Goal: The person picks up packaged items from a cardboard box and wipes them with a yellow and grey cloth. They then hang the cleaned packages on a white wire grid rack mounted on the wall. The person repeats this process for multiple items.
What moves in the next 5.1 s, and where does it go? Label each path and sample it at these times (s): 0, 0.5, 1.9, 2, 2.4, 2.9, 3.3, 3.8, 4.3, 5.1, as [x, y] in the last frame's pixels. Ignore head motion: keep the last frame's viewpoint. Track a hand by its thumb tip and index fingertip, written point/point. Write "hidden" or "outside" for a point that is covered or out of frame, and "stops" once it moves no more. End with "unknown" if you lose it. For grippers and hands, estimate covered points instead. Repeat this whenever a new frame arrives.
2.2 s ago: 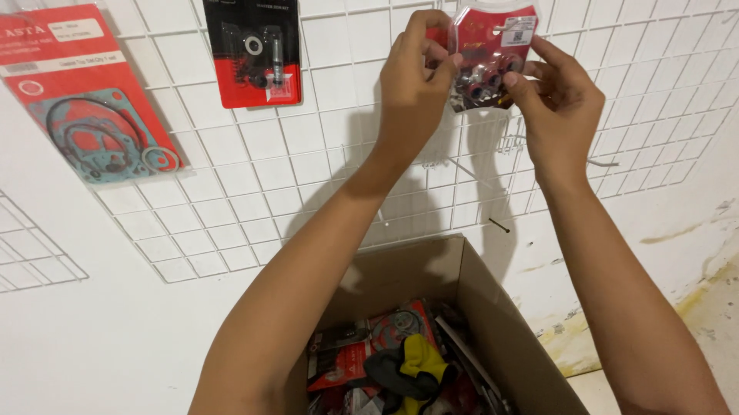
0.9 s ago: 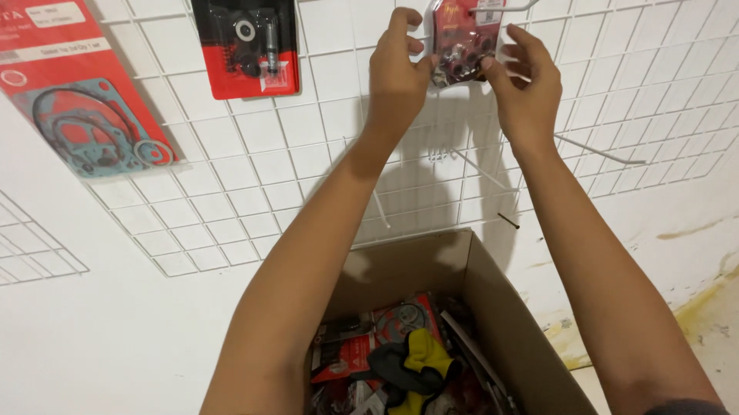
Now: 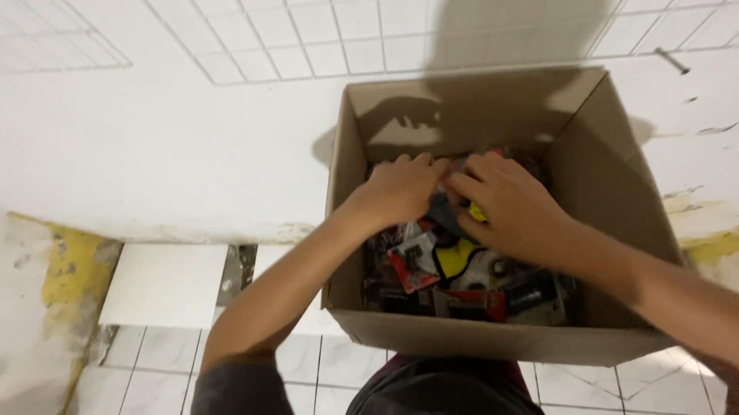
red blister pack of pink rollers: hidden hidden [424, 161] [430, 136] [434, 148] [427, 159] [438, 182] [437, 153] [436, 175] [435, 207]
yellow and grey cloth: [460, 228] [467, 221] [440, 159] [455, 157] [456, 168] [480, 138] [487, 137] [468, 168] [459, 163] [461, 150]
left hand: [423, 195]/[440, 163] [415, 229]/[412, 230] [406, 111]/[450, 135] [397, 106]/[431, 121] [407, 121]/[443, 119] [421, 121]/[470, 101] [415, 124]/[454, 164] [422, 128]/[457, 161] [439, 169]/[438, 126] [429, 136]/[461, 135]
right hand: [460, 212]/[457, 189] [482, 223]/[455, 215] [460, 179]/[446, 131] [437, 195]/[423, 176] [441, 210]/[420, 201] [468, 160]/[462, 160] [474, 161]/[467, 146] [451, 203]/[439, 184] [441, 201]/[431, 177] [453, 178]/[446, 168]

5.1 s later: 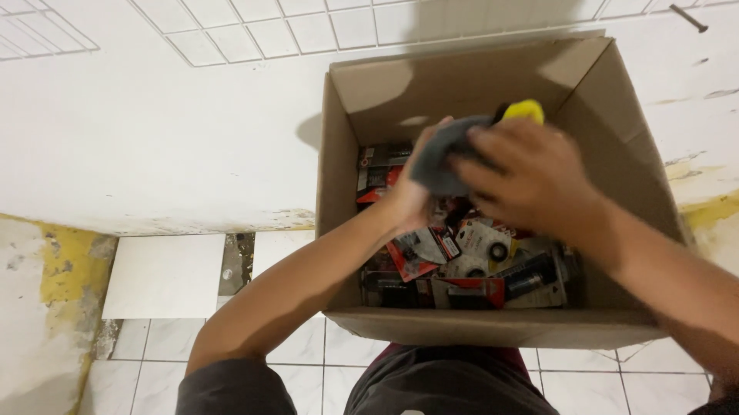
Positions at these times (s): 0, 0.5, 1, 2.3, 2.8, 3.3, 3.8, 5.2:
red blister pack of pink rollers: [448, 203] [472, 171] [461, 145] [446, 140] [443, 124] [449, 125] [455, 128] [438, 137]
yellow and grey cloth: [476, 143] [523, 103] [521, 133] [520, 122] [489, 160] [489, 164] [479, 162] [491, 132]
left hand: [441, 128]/[474, 125] [445, 103]/[494, 138] [449, 105]/[453, 157] [402, 86]/[484, 80] [393, 83]/[480, 79] [404, 84]/[448, 100] [427, 72]/[485, 99] [394, 60]/[463, 98]
right hand: [466, 171]/[460, 162] [513, 120]/[503, 131] [502, 151]/[493, 170] [510, 148]/[503, 141] [466, 197]/[455, 196] [471, 214]/[454, 210] [458, 203]/[436, 197] [485, 186]/[468, 177]

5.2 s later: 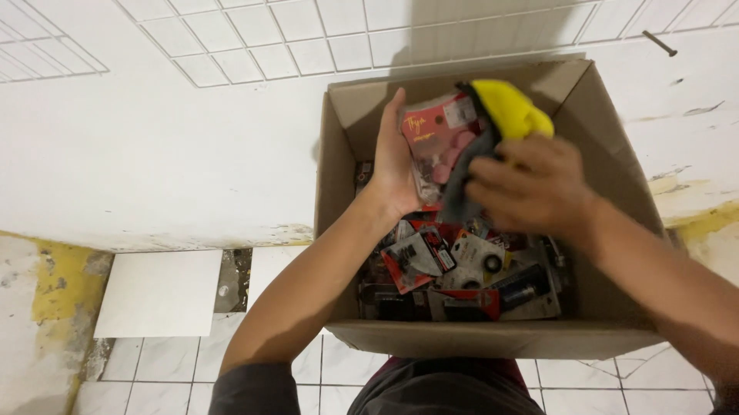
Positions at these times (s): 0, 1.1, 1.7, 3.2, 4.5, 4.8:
red blister pack of pink rollers: [440, 145] [449, 171] [457, 140] [456, 169] [473, 165] [462, 153]
yellow and grey cloth: [492, 141] [475, 141] [490, 154] [478, 126] [521, 129] [514, 134]
left hand: [398, 71]/[464, 108] [437, 99]/[480, 127] [450, 105]/[482, 139] [437, 103]/[469, 139] [474, 121]/[492, 133] [478, 120]/[493, 111]
right hand: [487, 192]/[470, 183] [477, 154]/[471, 140] [465, 188]/[464, 183] [483, 145]/[480, 129] [531, 123]/[526, 108] [512, 121]/[505, 101]

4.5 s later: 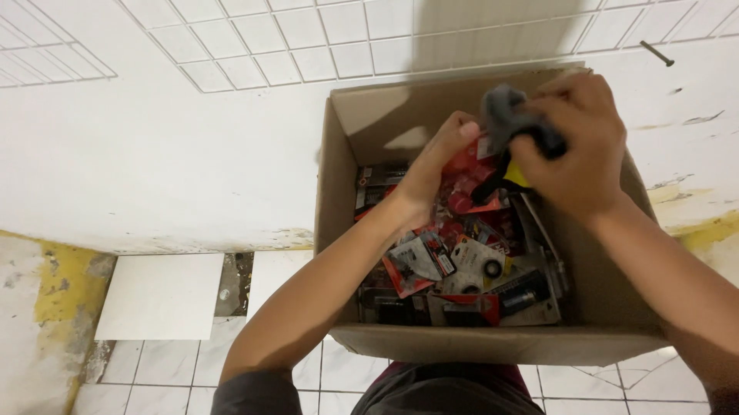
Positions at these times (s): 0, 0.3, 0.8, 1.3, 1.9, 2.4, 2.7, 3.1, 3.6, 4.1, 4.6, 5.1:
red blister pack of pink rollers: [466, 171] [455, 159] [453, 143] [417, 126] [425, 119] [451, 108] [451, 100] [437, 96] [486, 114] [474, 97] [463, 94] [456, 100]
yellow and grey cloth: [513, 136] [507, 141] [502, 150] [476, 174] [492, 154] [496, 147] [496, 151] [484, 161] [531, 133] [496, 146] [482, 160] [479, 165]
left hand: [467, 128]/[485, 139] [470, 127]/[485, 118] [487, 122]/[480, 107] [397, 81]/[391, 78] [406, 82]/[404, 84] [431, 97]/[434, 94] [430, 94]/[426, 81] [407, 76]/[407, 88] [498, 136]/[484, 113] [484, 120]/[473, 93] [470, 113]/[451, 93] [463, 120]/[448, 106]
right hand: [523, 130]/[518, 115] [504, 128]/[498, 108] [496, 121]/[502, 128] [461, 146]/[466, 151] [483, 111]/[485, 122] [516, 94]/[514, 118] [514, 100]/[509, 124] [496, 125]/[499, 138] [545, 98]/[537, 98] [506, 118]/[509, 98] [493, 128]/[505, 104] [484, 133]/[497, 108]

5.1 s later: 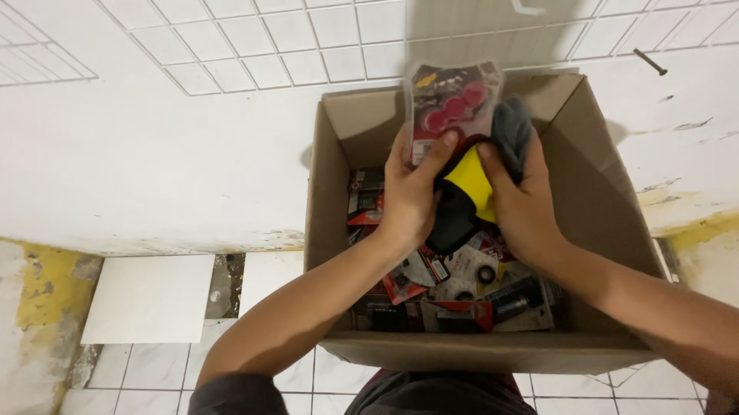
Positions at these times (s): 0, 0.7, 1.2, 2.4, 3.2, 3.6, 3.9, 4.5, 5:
red blister pack of pink rollers: [453, 111] [470, 100] [431, 168] [434, 152] [435, 141] [436, 137] [434, 144] [443, 138] [432, 162]
yellow and grey cloth: [476, 175] [497, 149] [461, 164] [469, 149] [471, 155] [475, 152] [473, 145] [450, 169] [457, 161]
left hand: [460, 132]/[445, 116] [457, 133]/[428, 105] [426, 113]/[462, 111] [419, 108]/[457, 109] [404, 108]/[441, 117] [412, 112]/[445, 111] [410, 103]/[453, 117] [431, 96]/[458, 121] [432, 113]/[461, 125]
right hand: [481, 143]/[493, 118] [489, 119]/[504, 114] [480, 168]/[480, 121] [487, 146]/[471, 135] [490, 162]/[473, 146] [481, 158]/[470, 146] [492, 163]/[468, 140] [472, 177]/[441, 156] [484, 157]/[451, 142]

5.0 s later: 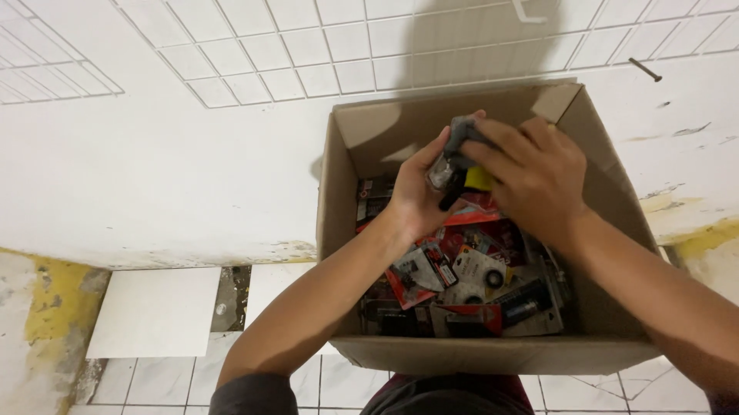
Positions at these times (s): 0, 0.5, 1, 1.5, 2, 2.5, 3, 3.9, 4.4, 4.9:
red blister pack of pink rollers: [446, 164] [471, 147] [450, 149] [452, 151] [455, 135] [491, 151] [471, 141] [460, 143] [462, 186] [463, 198]
yellow and grey cloth: [471, 161] [468, 196] [454, 177] [496, 139] [465, 179] [509, 191] [547, 130] [487, 163] [499, 142] [505, 164]
left hand: [446, 115]/[474, 127] [443, 111]/[474, 122] [443, 115]/[465, 122] [444, 118]/[464, 125] [430, 107]/[455, 102] [470, 155]/[495, 115] [424, 123]/[464, 109] [436, 119]/[492, 136] [445, 122]/[490, 150] [442, 130]/[487, 154]
right hand: [497, 158]/[465, 143] [460, 212]/[438, 188] [473, 171]/[453, 152] [491, 131]/[489, 120] [481, 200]/[465, 163] [483, 148]/[494, 124] [561, 88]/[564, 75] [451, 209]/[453, 204] [499, 168]/[472, 147] [466, 187]/[459, 188]

